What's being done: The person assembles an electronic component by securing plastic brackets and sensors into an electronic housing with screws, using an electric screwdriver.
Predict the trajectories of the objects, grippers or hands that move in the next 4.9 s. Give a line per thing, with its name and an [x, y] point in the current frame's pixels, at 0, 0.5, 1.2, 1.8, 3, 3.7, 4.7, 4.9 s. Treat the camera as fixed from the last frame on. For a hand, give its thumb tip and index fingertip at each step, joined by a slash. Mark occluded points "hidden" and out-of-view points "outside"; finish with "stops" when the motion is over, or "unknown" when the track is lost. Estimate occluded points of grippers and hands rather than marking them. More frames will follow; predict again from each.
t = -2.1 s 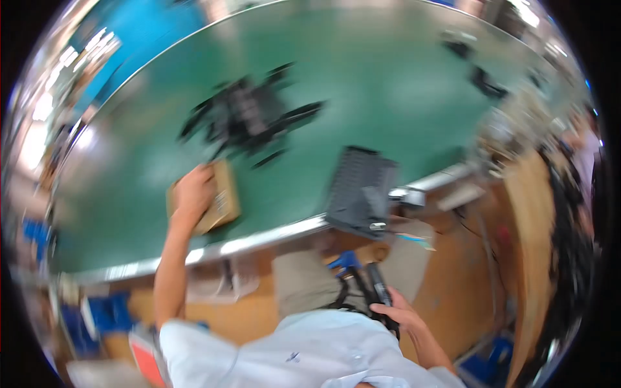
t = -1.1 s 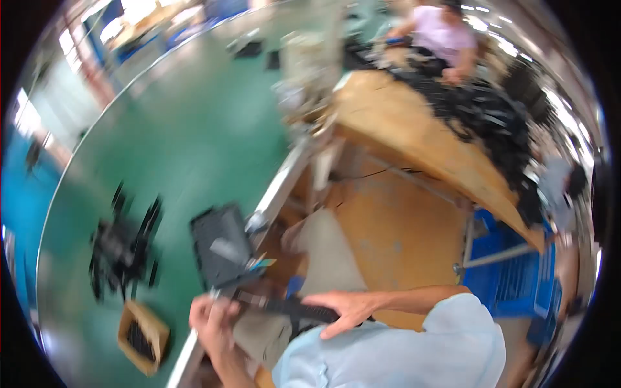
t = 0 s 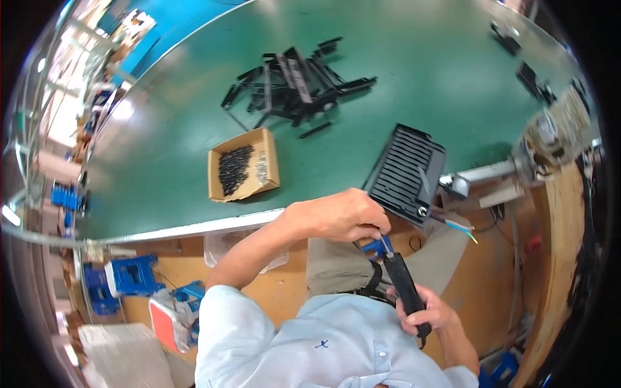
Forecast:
black electric screwdriver: [406, 289] [408, 273] [421, 291] [415, 289] [420, 271] [419, 264] stops
black ribbed floodlight housing with sensor: [408, 175] [408, 175] [412, 173] [397, 165] [410, 164] stops
left hand: [376, 237]/[384, 232] [393, 226]/[401, 221] [393, 215]/[408, 184] [245, 163]/[245, 158] [407, 201]/[411, 198] stops
right hand: [407, 323]/[393, 295] [387, 306]/[401, 279] [401, 321]/[414, 294] [399, 316]/[409, 292] [408, 299]/[415, 270] [407, 293]/[414, 266] [403, 292]/[409, 263] [404, 291]/[409, 264]

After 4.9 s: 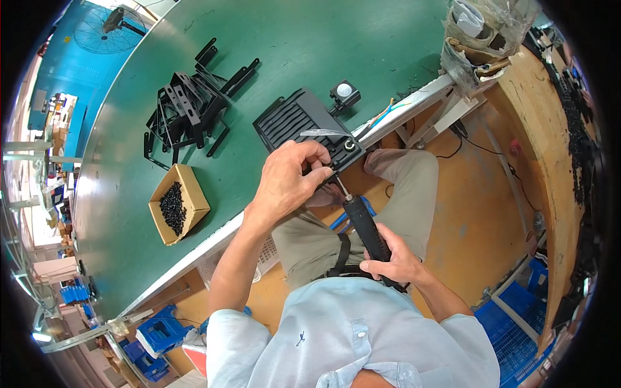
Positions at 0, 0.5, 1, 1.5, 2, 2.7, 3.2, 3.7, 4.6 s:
black electric screwdriver: [368, 232] [368, 232] [370, 236] [375, 231] [387, 225] [395, 206] [359, 250] [322, 239] [326, 240]
black ribbed floodlight housing with sensor: [307, 134] [305, 134] [305, 133] [303, 132] [299, 133] [293, 133] [136, 191] [144, 249] hidden
left hand: [323, 173]/[324, 165] [329, 184]/[328, 156] [331, 187]/[327, 157] [336, 183]/[328, 157] [331, 187]/[326, 158] [324, 185]/[327, 153] [148, 228]/[132, 215] [164, 253]/[145, 246] [120, 252]/[110, 249]
right hand: [361, 267]/[359, 234] [360, 265]/[358, 237] [362, 263]/[359, 235] [373, 261]/[365, 230] [384, 257]/[374, 227] [404, 242]/[403, 197] [359, 279]/[359, 250] [328, 272]/[332, 240] [327, 272]/[330, 242]

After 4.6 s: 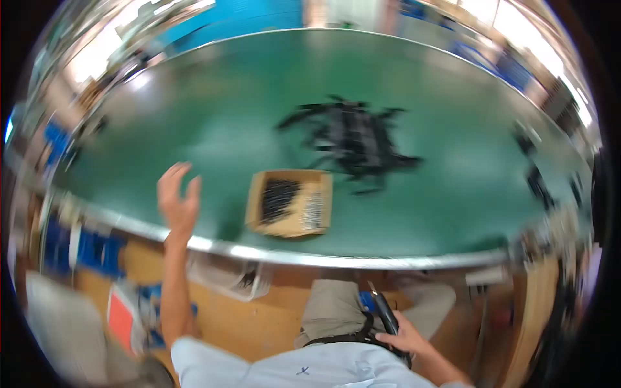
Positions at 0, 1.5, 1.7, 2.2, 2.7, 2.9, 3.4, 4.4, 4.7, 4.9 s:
black electric screwdriver: [386, 314] [462, 321] [459, 329] [433, 346] [420, 345] [422, 346] [409, 339] stops
black ribbed floodlight housing with sensor: [539, 184] [537, 177] [529, 182] [478, 204] [414, 232] [416, 232] stops
black U-shaped bracket: hidden hidden hidden hidden hidden [358, 141] [343, 132] [383, 212] [384, 227] [395, 233]
left hand: [193, 180]/[188, 167] [539, 194]/[538, 191] [531, 195]/[530, 192] [483, 221]/[486, 215] [443, 265]/[446, 258] [440, 270]/[445, 259] [336, 140]/[321, 142] [385, 207]/[385, 177] [390, 219]/[387, 192] [408, 241]/[403, 210]
right hand: [376, 337]/[382, 317] [454, 329]/[461, 330] [453, 332]/[460, 327] [425, 353]/[428, 345] [407, 358]/[415, 348] [413, 362]/[417, 345] [397, 360]/[405, 342] [397, 354]/[405, 334] stops

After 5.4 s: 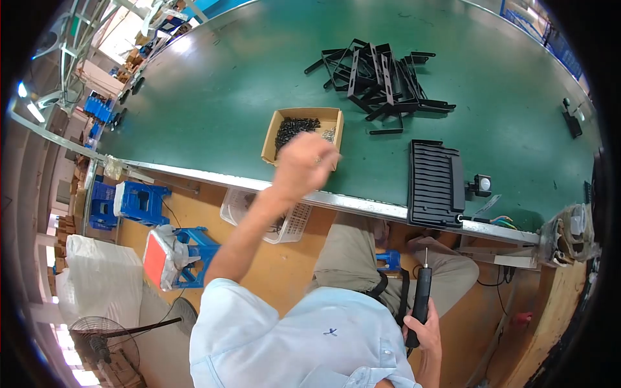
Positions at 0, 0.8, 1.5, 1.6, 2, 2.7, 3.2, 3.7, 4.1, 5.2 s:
black electric screwdriver: [420, 301] [409, 295] [419, 281] [419, 281] [417, 294] [420, 293] [412, 289] [413, 290] [411, 288] [427, 293]
black U-shaped bracket: [410, 181] [410, 181] [410, 181] [410, 181] [410, 181] [410, 181] [410, 181] [410, 181] [410, 181] [410, 164]
left hand: [336, 157]/[334, 153] [308, 131]/[308, 128] [417, 212]/[421, 211] [417, 214]/[421, 213] [411, 229]/[412, 229] [311, 138]/[312, 132] [305, 152]/[303, 149] [309, 152]/[310, 149] [304, 143]/[306, 144] [436, 216]/[439, 214]
right hand: [404, 318]/[415, 303] [392, 319]/[406, 303] [398, 313]/[414, 283] [397, 313]/[412, 284] [405, 321]/[404, 292] [395, 315]/[412, 294] [393, 316]/[410, 286] [393, 317]/[411, 288] [393, 315]/[410, 285] [407, 315]/[418, 294]

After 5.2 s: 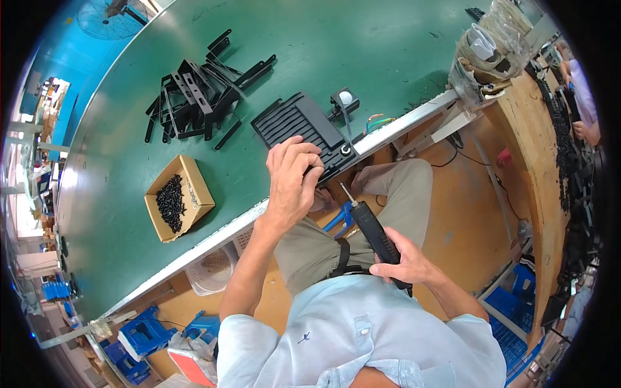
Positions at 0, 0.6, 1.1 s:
black electric screwdriver: [376, 237] [373, 231] [367, 224]
right hand: [371, 271]/[370, 242] [369, 263]/[366, 230] [363, 260]/[364, 223]

